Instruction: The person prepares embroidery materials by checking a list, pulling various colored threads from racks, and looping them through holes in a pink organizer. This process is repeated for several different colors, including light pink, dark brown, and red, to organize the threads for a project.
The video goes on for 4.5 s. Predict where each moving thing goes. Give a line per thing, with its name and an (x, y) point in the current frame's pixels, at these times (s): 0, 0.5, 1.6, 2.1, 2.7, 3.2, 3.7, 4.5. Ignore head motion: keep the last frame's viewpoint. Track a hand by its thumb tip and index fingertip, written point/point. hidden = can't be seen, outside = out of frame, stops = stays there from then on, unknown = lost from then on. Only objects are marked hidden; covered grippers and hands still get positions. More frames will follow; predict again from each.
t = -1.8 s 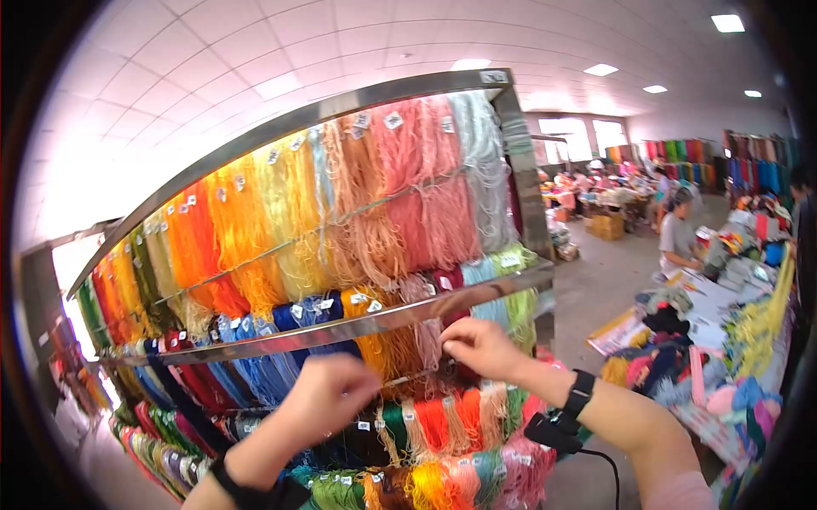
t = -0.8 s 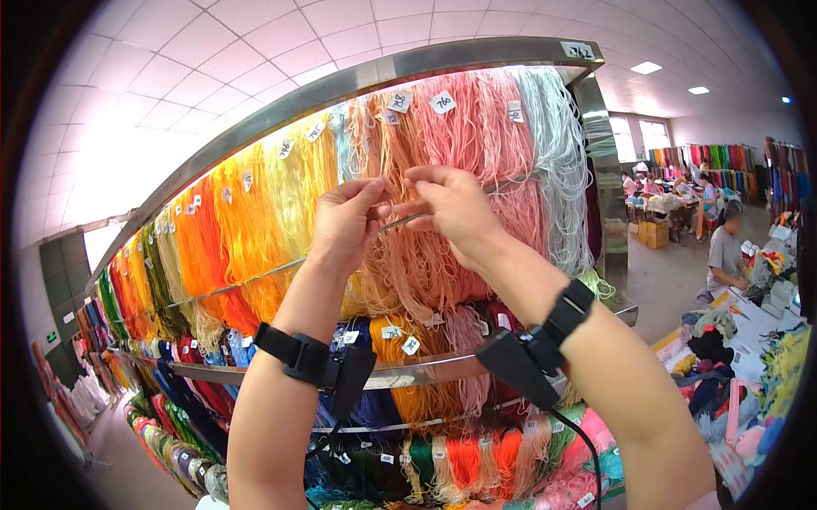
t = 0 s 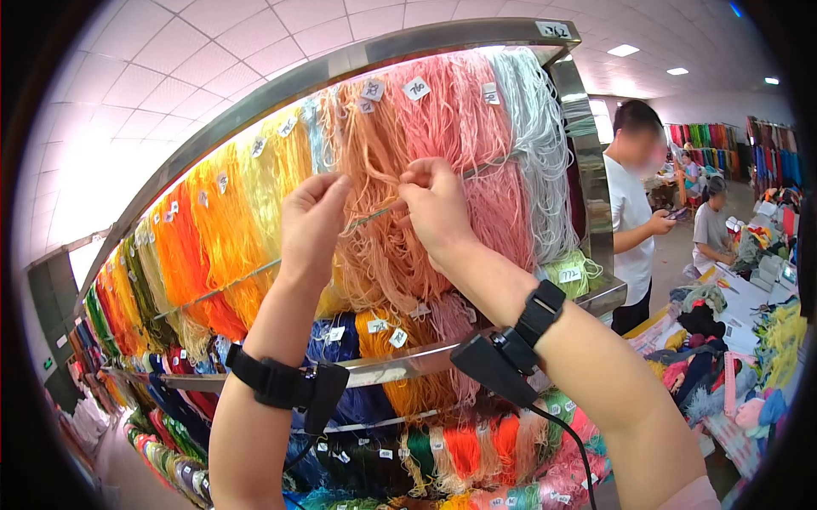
light peach thread strand: (380, 176) (394, 437) hidden hidden outside outside outside outside
left hand: (341, 180)/(350, 192) outside unknown
right hand: (407, 188)/(406, 170) outside unknown

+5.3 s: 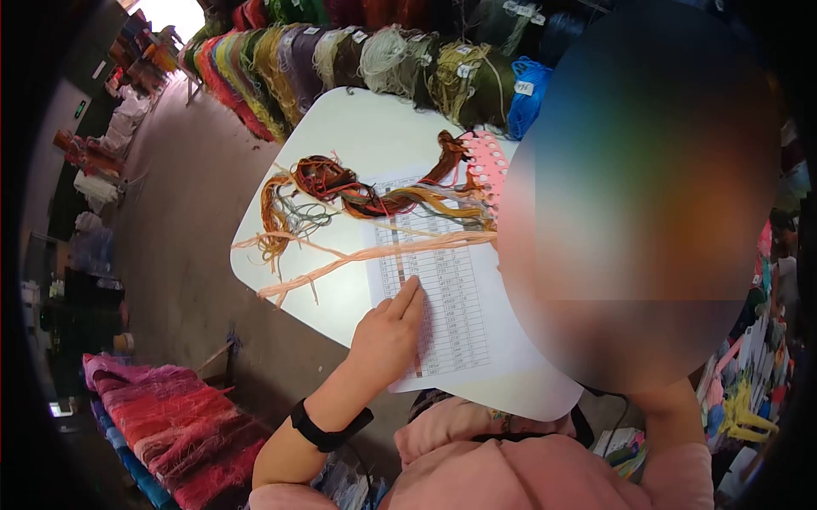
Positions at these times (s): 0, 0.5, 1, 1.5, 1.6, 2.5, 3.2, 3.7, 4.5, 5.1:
pink thread organizer: (488, 166) (515, 219) stops

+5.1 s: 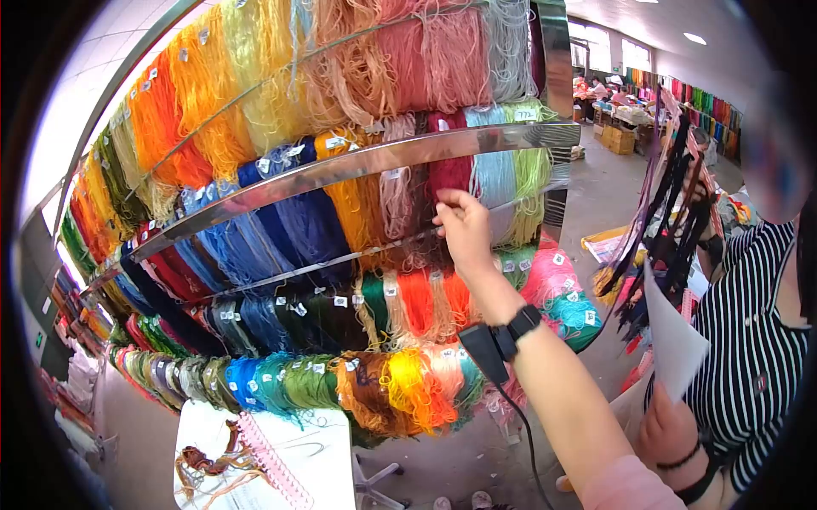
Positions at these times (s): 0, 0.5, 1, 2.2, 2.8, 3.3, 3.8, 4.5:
dark brown thread strand: (359, 255) (308, 273) (258, 291) (385, 218) (262, 279) hidden hidden hidden
left hand: (148, 471)/(149, 469) (121, 476)/(123, 465) (160, 336)/(176, 345) (381, 189)/(388, 193) (132, 420)/(130, 427) unknown
right hand: (437, 205)/(437, 197) (415, 202)/(413, 201) (425, 192)/(416, 192) (395, 225)/(388, 225) (411, 184)/(408, 171) (166, 466)/(156, 462) unknown

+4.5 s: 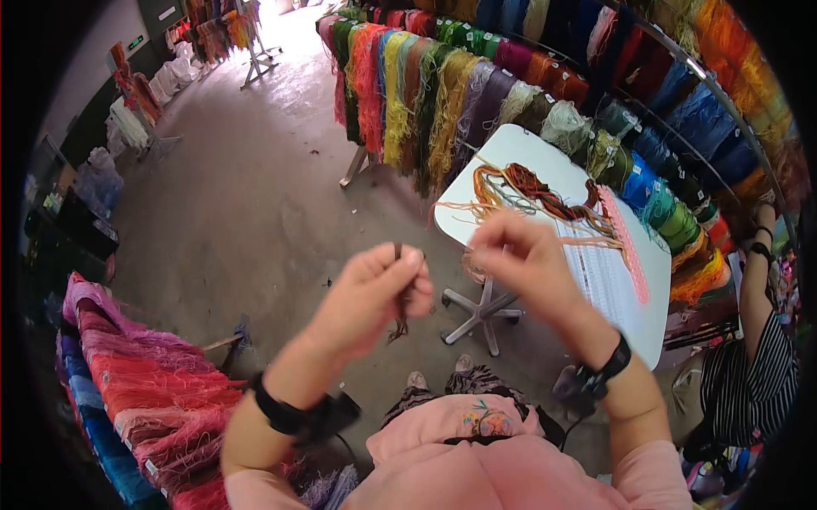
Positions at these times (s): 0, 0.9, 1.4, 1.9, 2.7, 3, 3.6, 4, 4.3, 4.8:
pink thread organizer: (624, 245) (624, 245) (624, 245) (624, 245) (624, 245) (624, 245) (618, 247) (619, 245) (608, 238) (600, 238)
dark brown thread strand: (400, 287) (389, 198) (281, 214) (380, 267) (533, 146) (658, 206) (659, 254) (654, 251) (652, 253) (648, 257)
left hand: (420, 259)/(433, 277) (314, 170)/(306, 207) (71, 135)/(91, 108) (386, 262)/(377, 283) (541, 187)/(540, 204) (596, 257)/(597, 259) (629, 279)/(626, 282) (616, 269)/(617, 276) stops
right hand: (470, 260)/(459, 245) (463, 259)/(464, 272) (460, 312)/(465, 321) (379, 283)/(361, 256) (634, 124)/(619, 133) (737, 141)/(731, 140) (632, 277)/(633, 275) (618, 287)/(625, 267) (623, 287)/(629, 271) (623, 282)/(629, 271)

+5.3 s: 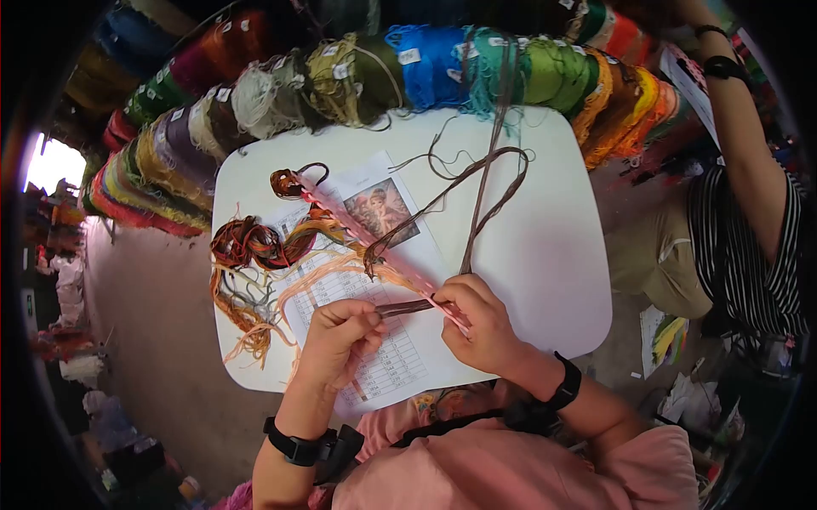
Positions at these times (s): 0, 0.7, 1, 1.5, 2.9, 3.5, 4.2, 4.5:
pink thread organizer: (380, 252) (339, 267) (332, 261) (336, 264) (341, 185) (348, 207) (348, 213) (342, 215)
dark brown thread strand: (475, 236) (381, 268) (314, 362) (287, 341) (220, 298) stops
left hand: (376, 314)/(382, 313) (383, 357)/(394, 340) (265, 388)/(277, 403) (115, 403)/(109, 391) (310, 362)/(302, 330) (310, 366)/(303, 337) (296, 362)/(293, 340) (281, 363)/(284, 345)
right hand: (454, 320)/(442, 300) (405, 336)/(392, 320) (389, 344)/(372, 319) (386, 352)/(371, 315) (369, 238)/(369, 247) (375, 260)/(393, 271) (365, 275)/(391, 284) (353, 281)/(383, 286)

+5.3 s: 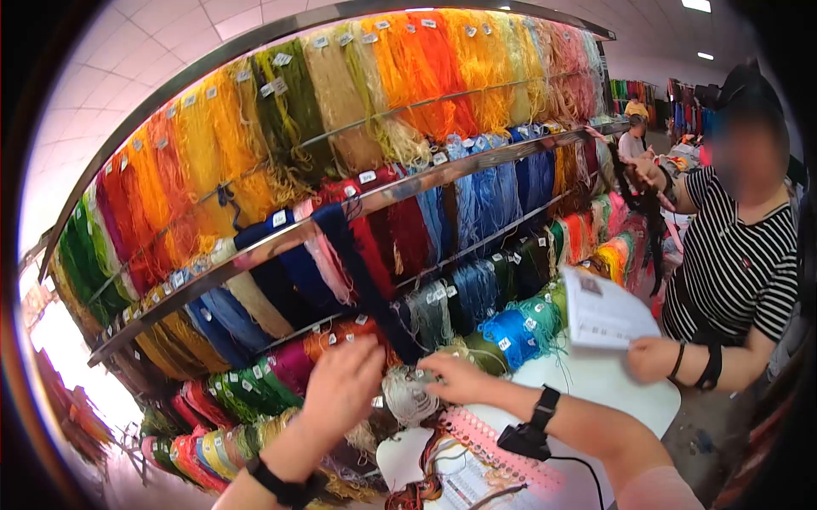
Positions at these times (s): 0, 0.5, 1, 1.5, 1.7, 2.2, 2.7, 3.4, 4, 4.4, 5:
red thread strand: hidden hidden hidden hidden hidden hidden (405, 227) (414, 232) (399, 235) (327, 350) outside
navy blue thread skein: (364, 280) (339, 292) (320, 306) (323, 307) (323, 307) (325, 308) (320, 312) (322, 307) (302, 296) stops
left hand: (374, 377)/(381, 352) (321, 250)/(320, 238) (296, 282)/(295, 264) (298, 283)/(295, 267) unknown
right hand: (428, 387)/(422, 369) (413, 346)/(407, 336) (411, 212)/(412, 211) (422, 209)/(418, 211) (420, 210)/(420, 212) (423, 217)/(422, 218) (406, 227)/(410, 224) (422, 224)/(418, 227) (410, 272)/(410, 274) (448, 359)/(442, 352) outside

